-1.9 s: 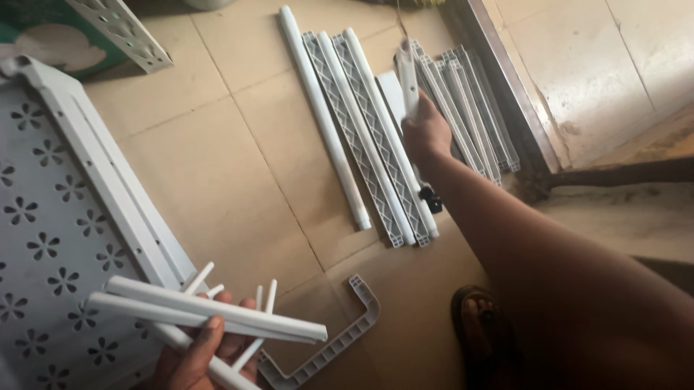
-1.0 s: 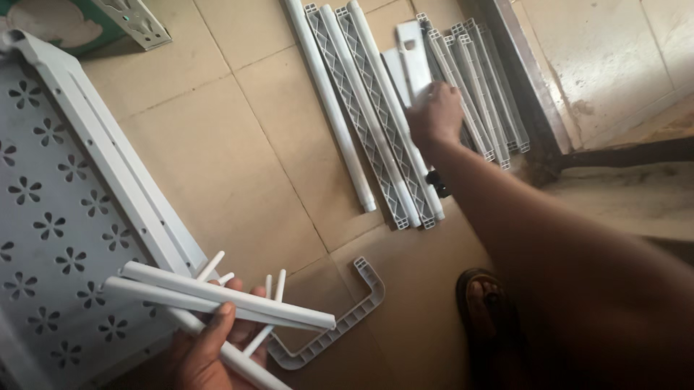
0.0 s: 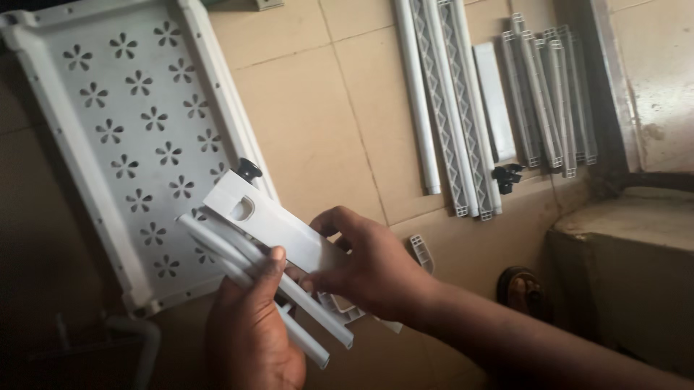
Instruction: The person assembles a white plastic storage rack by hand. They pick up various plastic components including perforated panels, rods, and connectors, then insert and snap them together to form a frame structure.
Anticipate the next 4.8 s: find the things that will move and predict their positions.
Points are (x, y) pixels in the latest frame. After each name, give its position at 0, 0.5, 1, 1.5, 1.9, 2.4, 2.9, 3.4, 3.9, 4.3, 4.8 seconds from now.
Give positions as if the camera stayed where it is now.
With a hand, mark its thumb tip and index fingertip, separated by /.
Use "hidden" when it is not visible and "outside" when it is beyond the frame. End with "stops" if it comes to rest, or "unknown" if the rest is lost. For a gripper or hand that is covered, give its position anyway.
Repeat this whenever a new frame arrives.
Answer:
bundle of white pronged rods: (266, 284) (283, 308) (271, 310) (279, 312) (285, 317) (274, 323) (267, 319) (257, 310) (261, 315) (259, 311) (310, 288)
flat white panel with two notches: (298, 247) (331, 304) (321, 311) (330, 329) (332, 328) (326, 332) (321, 333) (310, 334) (318, 307) (290, 257) (321, 222)
small black plastic connector: (248, 169) (295, 192) hidden hidden hidden (299, 229) (303, 227) (311, 223) (320, 220) (369, 190) (507, 164)
left hand: (276, 258)/(267, 237) (294, 272)/(296, 278) (289, 273)/(291, 267) (295, 283)/(297, 276) (300, 282)/(304, 281) (287, 286)/(287, 283) (285, 289)/(276, 274) (279, 287)/(282, 283) (276, 279)/(267, 276) (264, 269)/(257, 266) (293, 237)/(288, 235)
right hand: (303, 284)/(313, 234) (283, 164)/(287, 160) (290, 195)/(293, 188) (289, 223)/(305, 209) (301, 225)/(315, 208) (304, 235)/(302, 218) (309, 234)/(308, 217) (305, 237)/(308, 219) (327, 220)/(323, 205) (390, 181)/(377, 177) (513, 165)/(514, 166)

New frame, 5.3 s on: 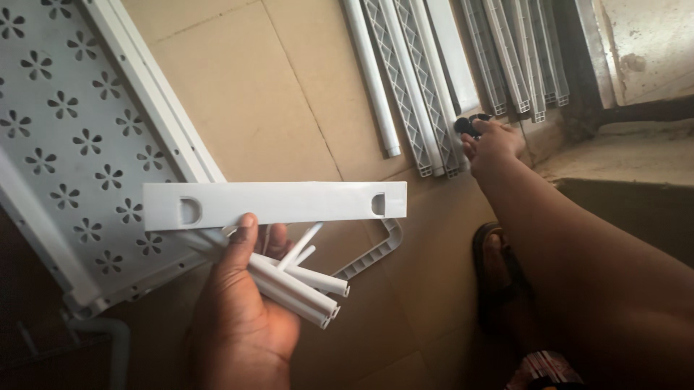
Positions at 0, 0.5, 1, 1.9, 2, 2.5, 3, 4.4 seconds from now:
bundle of white pronged rods: (266, 273) (241, 266) (202, 251) (239, 232) (239, 233) (240, 230) (235, 230) (302, 273)
flat white panel with two notches: (278, 203) (261, 211) (284, 138) (475, 40) (474, 41) (477, 45) (474, 36) (477, 34)
left hand: (248, 223)/(243, 220) (235, 224)/(235, 222) (210, 219)/(216, 213) (225, 210)/(234, 203) (227, 212)/(236, 205) (225, 206)/(238, 203) (218, 206)/(231, 203) (300, 259)/(327, 243)
right hand: (485, 119)/(477, 119) (341, 245)/(341, 220) (346, 200)/(338, 142) (488, 82)/(494, 54) (489, 75)/(495, 53) (476, 81)/(489, 50) (460, 106)/(490, 57) (330, 317)/(338, 263)

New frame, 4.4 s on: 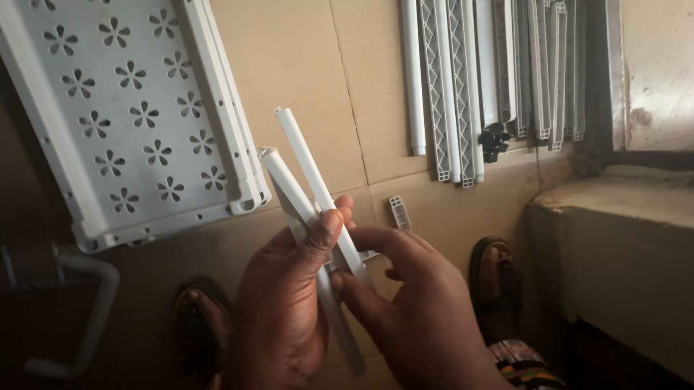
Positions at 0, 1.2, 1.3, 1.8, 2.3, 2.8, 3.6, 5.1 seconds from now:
bundle of white pronged rods: (318, 233) (204, 229) (160, 237) (48, 295) (168, 265) (214, 258) (81, 303) (33, 299)
smooth white U-shaped handle: (98, 320) (98, 320) (98, 320) (98, 320) (98, 320) (98, 320) (98, 320) outside
white rod with two prongs: (38, 285) (38, 285) (38, 285) (38, 285) (38, 285) (55, 280) (96, 204) outside
left hand: (321, 217)/(343, 212) (203, 228)/(234, 198) (156, 229)/(197, 190) (114, 262)/(124, 273) (161, 266)/(194, 252) (90, 278)/(127, 264) (39, 290)/(86, 267) (1, 304)/(58, 265)
right hand: (338, 279)/(351, 232) (237, 285)/(236, 207) (173, 283)/(166, 203) outside (93, 266)/(87, 250) (119, 259)/(123, 244) (134, 203)/(144, 184) outside

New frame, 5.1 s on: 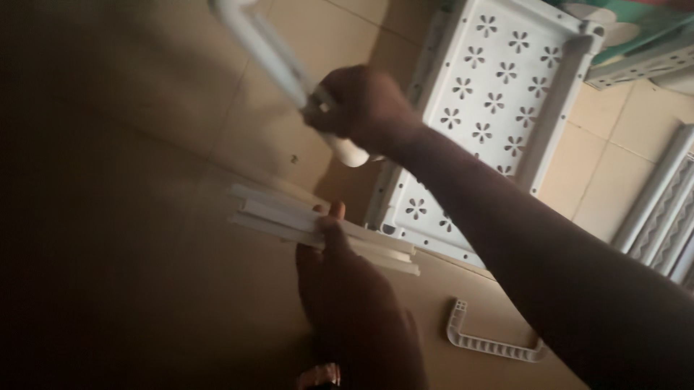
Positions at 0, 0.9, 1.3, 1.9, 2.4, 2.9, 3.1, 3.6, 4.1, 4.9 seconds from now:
bundle of white pronged rods: (323, 230) (506, 295) (531, 330) (553, 362) (440, 309) (437, 296) (441, 305) (460, 308) (469, 318) (456, 302)
smooth white U-shaped handle: (291, 78) outside outside outside outside outside outside (534, 375) outside outside
white rod with two prongs: (314, 97) (683, 325) outside outside outside (571, 367) (500, 349) (469, 339) (506, 320) (555, 248)
left hand: (322, 223)/(340, 212) (531, 301)/(521, 289) (553, 344)/(545, 351) (582, 355)/(567, 353) (459, 304)/(449, 297) (455, 294)/(444, 292) (456, 301)/(445, 299) (481, 312)/(465, 294) (492, 321)/(473, 301) (478, 306)/(461, 288)
right hand: (311, 118)/(322, 112) (593, 323)/(593, 337) outside outside (609, 385)/(603, 389) (534, 380)/(534, 372) (490, 356)/(487, 350) (468, 340)/(465, 339) (493, 321)/(490, 310) (515, 246)/(498, 222)

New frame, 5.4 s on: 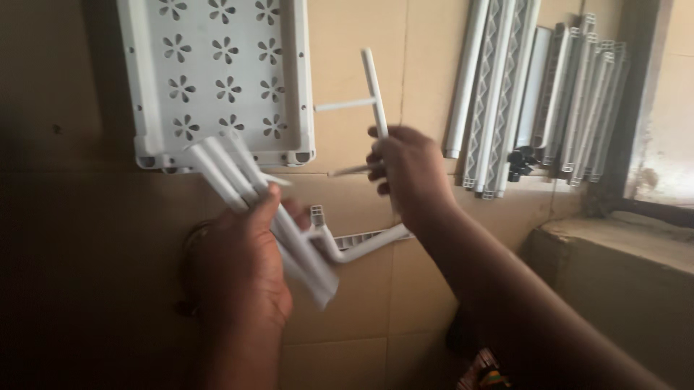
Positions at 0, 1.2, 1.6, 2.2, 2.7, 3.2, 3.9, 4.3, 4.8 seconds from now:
bundle of white pronged rods: (266, 217) (322, 240) (302, 238) (316, 235) (285, 211) (295, 218) (374, 143) (386, 97) (376, 95)
white rod with two prongs: (383, 130) (352, 215) (368, 175) (331, 235) (301, 197) (316, 208) hidden hidden hidden
left hand: (273, 191)/(281, 196) (331, 206)/(343, 215) (301, 205)/(314, 208) (290, 210)/(309, 195) (295, 206)/(306, 192) (303, 209)/(312, 199) (253, 179)/(291, 175) (165, 179)/(237, 163) (173, 161)/(243, 164)
right hand: (382, 145)/(369, 136) (362, 175)/(334, 186) (372, 148)/(339, 156) (307, 217)/(279, 200) (330, 219)/(325, 176) (308, 238)/(325, 227) (355, 156)/(370, 175) (380, 103)/(390, 104) (379, 104)/(380, 107)

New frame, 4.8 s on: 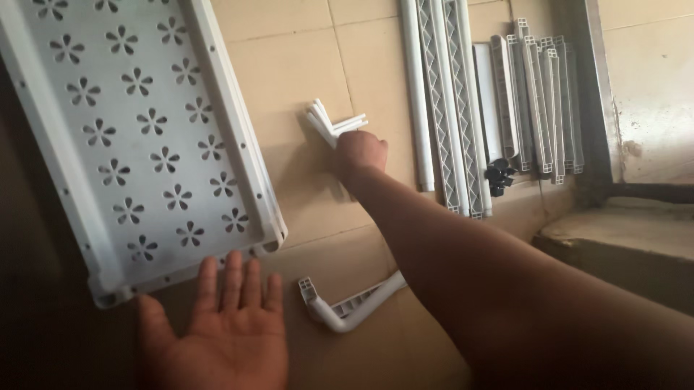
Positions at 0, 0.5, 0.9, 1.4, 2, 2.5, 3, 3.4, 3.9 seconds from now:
left hand: (136, 298)/(216, 263) (143, 278)/(221, 255) (147, 273)/(222, 255) (247, 250)/(299, 219) (254, 244)/(306, 213) (322, 225)/(361, 208) (462, 215)/(465, 217) (458, 147)/(456, 146) (445, 142)/(422, 144)
right hand: (343, 155)/(345, 156) (341, 155)/(342, 158) (330, 139)/(354, 137) (484, 224)/(439, 232) (508, 245)/(454, 256) (558, 252)/(482, 243) (660, 238)/(556, 213) (693, 226)/(581, 201) (651, 244)/(559, 224)

